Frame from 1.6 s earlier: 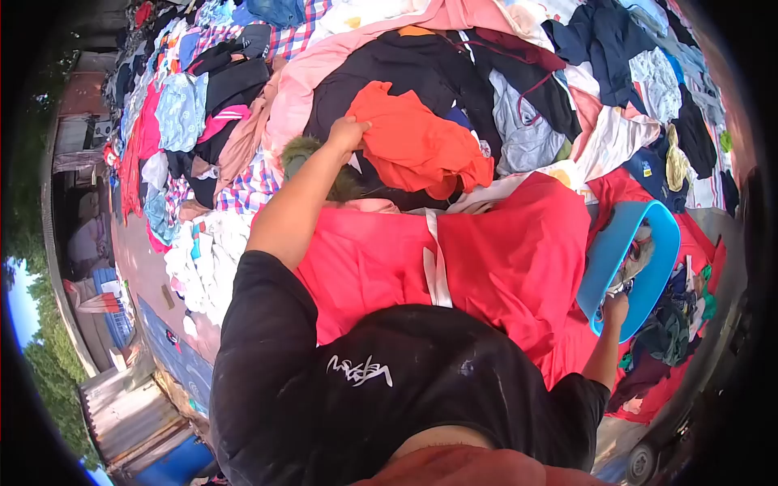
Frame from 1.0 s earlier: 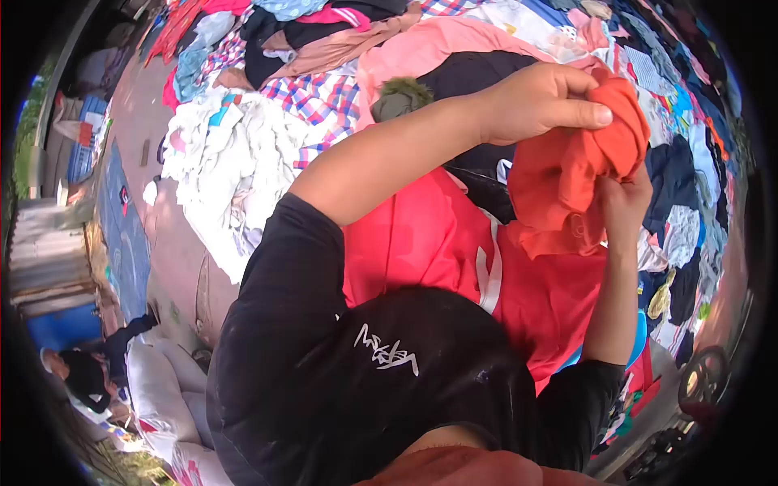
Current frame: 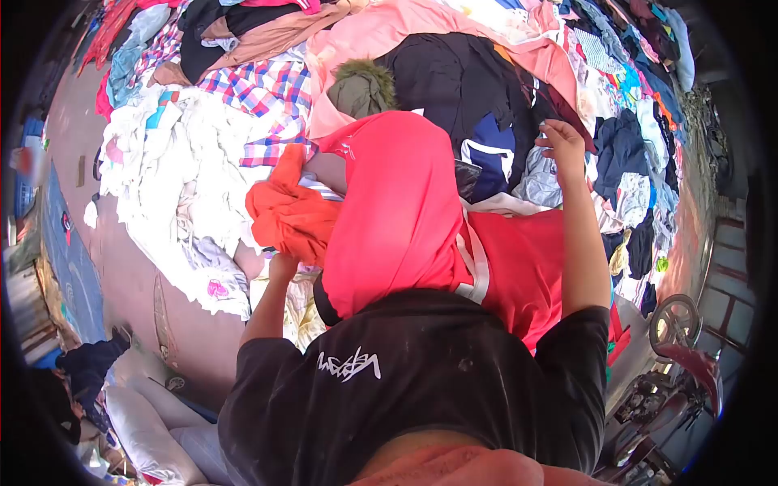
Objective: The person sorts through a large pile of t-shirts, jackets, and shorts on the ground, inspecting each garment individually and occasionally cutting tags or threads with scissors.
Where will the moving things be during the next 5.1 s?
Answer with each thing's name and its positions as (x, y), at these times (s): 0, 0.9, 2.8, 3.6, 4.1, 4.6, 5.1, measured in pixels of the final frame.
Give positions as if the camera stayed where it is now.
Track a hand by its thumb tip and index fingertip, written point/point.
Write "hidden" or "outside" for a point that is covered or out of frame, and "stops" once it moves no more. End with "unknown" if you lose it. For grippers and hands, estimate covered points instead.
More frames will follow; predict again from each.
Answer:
black buttoned garment: (440, 91) (453, 90) (540, 111) (533, 117) (511, 126) (544, 131) (526, 130)
left hand: (295, 262)/(288, 262) (317, 206)/(309, 198) (506, 89)/(510, 102) (490, 48)/(484, 37) (486, 90)/(463, 69) (533, 122)/(533, 109) (516, 102)/(503, 104)
right hand: (546, 126)/(544, 122) (465, 130)/(468, 127) (638, 66)/(632, 56) (589, 138)/(581, 123) (564, 142)/(552, 137) (577, 166)/(572, 158) (574, 166)/(573, 157)

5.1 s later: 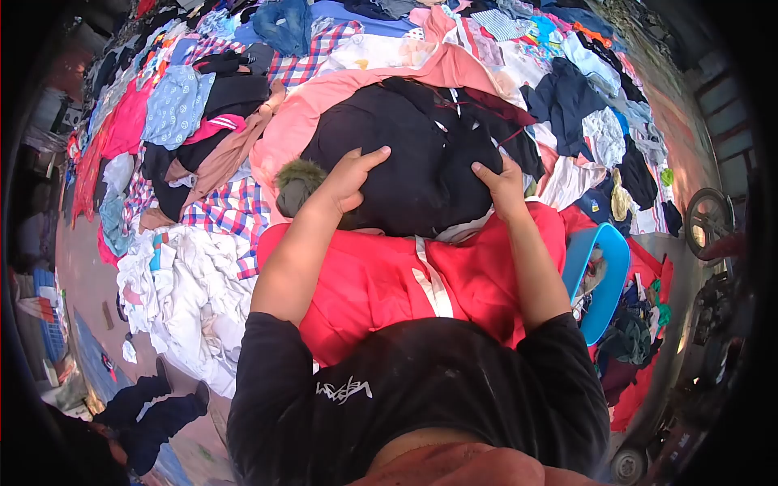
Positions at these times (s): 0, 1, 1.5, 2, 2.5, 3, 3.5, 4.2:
black buttoned garment: (407, 164) (391, 142) (390, 171) (406, 197) (436, 200) (688, 150) (643, 183) (643, 183)
left hand: (384, 146)/(385, 150) (370, 140)/(360, 116) (353, 137)/(348, 122) (356, 136)/(357, 126) (370, 135)/(373, 130) (378, 136)/(382, 131) (392, 143)/(397, 142) (332, 113)/(339, 115)
right hand: (475, 164)/(473, 155) (389, 209)/(399, 187) (422, 235)/(426, 223) (393, 265)/(403, 265) (464, 203)/(465, 199) (659, 140)/(659, 140) (535, 169)/(531, 169) (427, 167)/(430, 158)

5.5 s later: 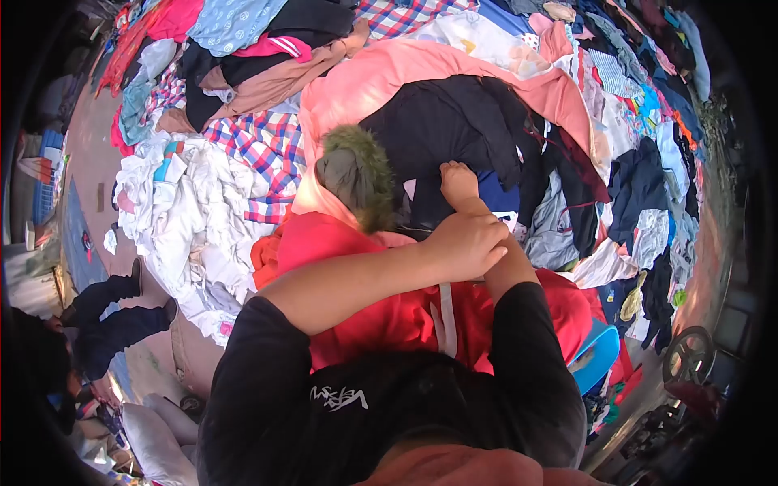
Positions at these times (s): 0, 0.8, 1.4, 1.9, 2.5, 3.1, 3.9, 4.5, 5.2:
black zip jacket with white lettering: (440, 128) (493, 383) (604, 364) (560, 479) (607, 285) (624, 430) (605, 444) (587, 456) outside
left hand: (503, 251)/(498, 242) (450, 208)/(457, 168) (483, 266)/(492, 226) (536, 288)/(539, 293) outside unknown
right hand: (449, 178)/(448, 176) (606, 346)/(608, 338) unknown

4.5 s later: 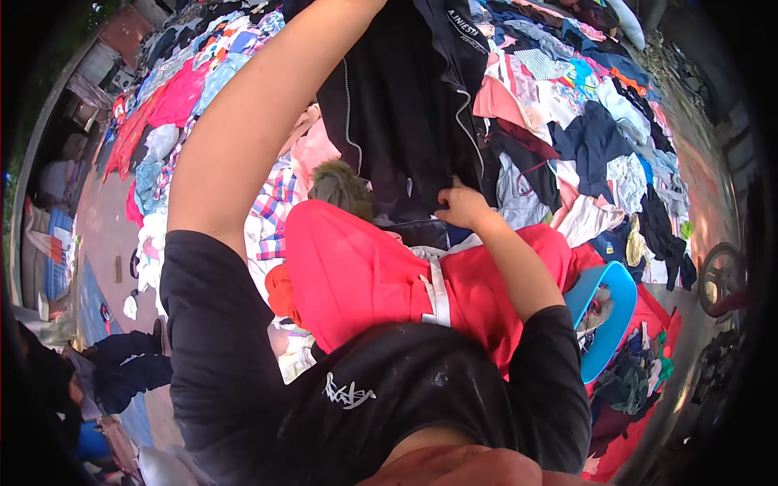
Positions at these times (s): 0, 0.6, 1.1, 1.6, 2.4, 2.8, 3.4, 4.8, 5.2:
black zip jacket with white lettering: (407, 103) (396, 95) (390, 99) (380, 106) (358, 116) (363, 119) (383, 65) (463, 94) (506, 113)
right hand: (439, 214)/(444, 203) (452, 228)/(443, 213) unknown

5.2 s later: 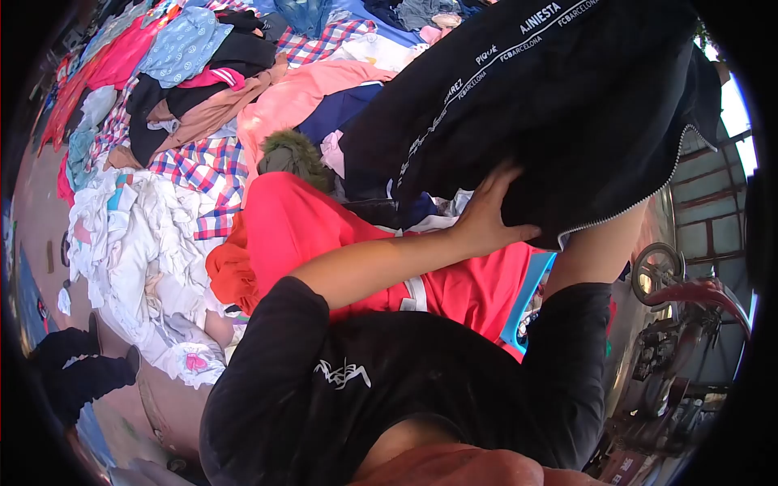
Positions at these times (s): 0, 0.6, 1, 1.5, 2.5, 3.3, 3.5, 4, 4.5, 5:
black zip jacket with white lettering: (541, 115) (528, 136) (508, 105) (514, 96) (447, 190) (452, 190) (599, 95) (582, 102) stops
navy track pants with white stripes: (340, 109) (340, 109) (340, 109) (340, 109) (340, 109) (340, 109) (340, 109) (340, 109) (405, 122) (404, 127)
left hand: (532, 231)/(518, 168) (467, 187)/(466, 174) (356, 117)/(352, 111) (377, 89)/(376, 80) (412, 110)/(439, 99) (409, 118)/(405, 100) (421, 120)/(419, 106) (437, 153)/(439, 148) (408, 208)/(413, 197) (402, 169)/(400, 156)

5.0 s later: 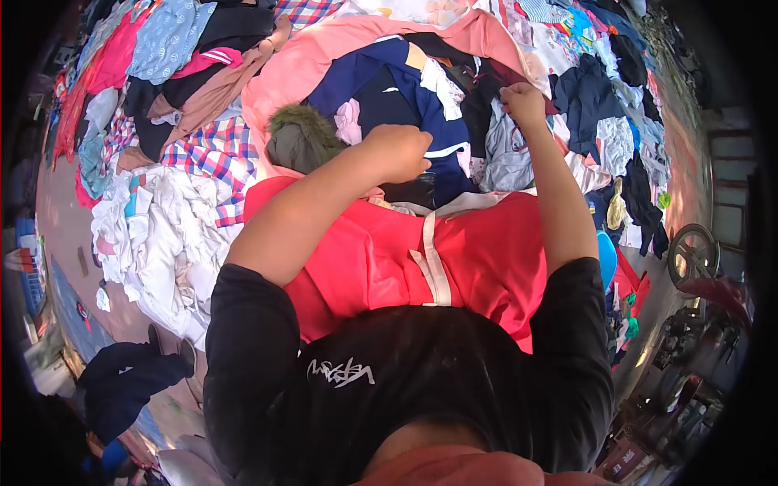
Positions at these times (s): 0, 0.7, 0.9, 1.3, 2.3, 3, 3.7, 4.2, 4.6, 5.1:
navy track pants with white stripes: (423, 109) (425, 116) (435, 97) (577, 155) (444, 85) (430, 150) (535, 199) (488, 154) (510, 117) (442, 214)
left hand: (422, 166)/(420, 146) (389, 113)/(373, 94) (401, 112)/(385, 92) (441, 104)/(422, 53) (397, 129)/(396, 118) (417, 143)/(400, 144) (541, 209)/(546, 170) (408, 65)/(405, 49) (437, 88)/(422, 65) (431, 130)/(418, 110)
right hand: (500, 92)/(501, 99) (469, 120)/(466, 124) (533, 68)/(526, 71) unknown

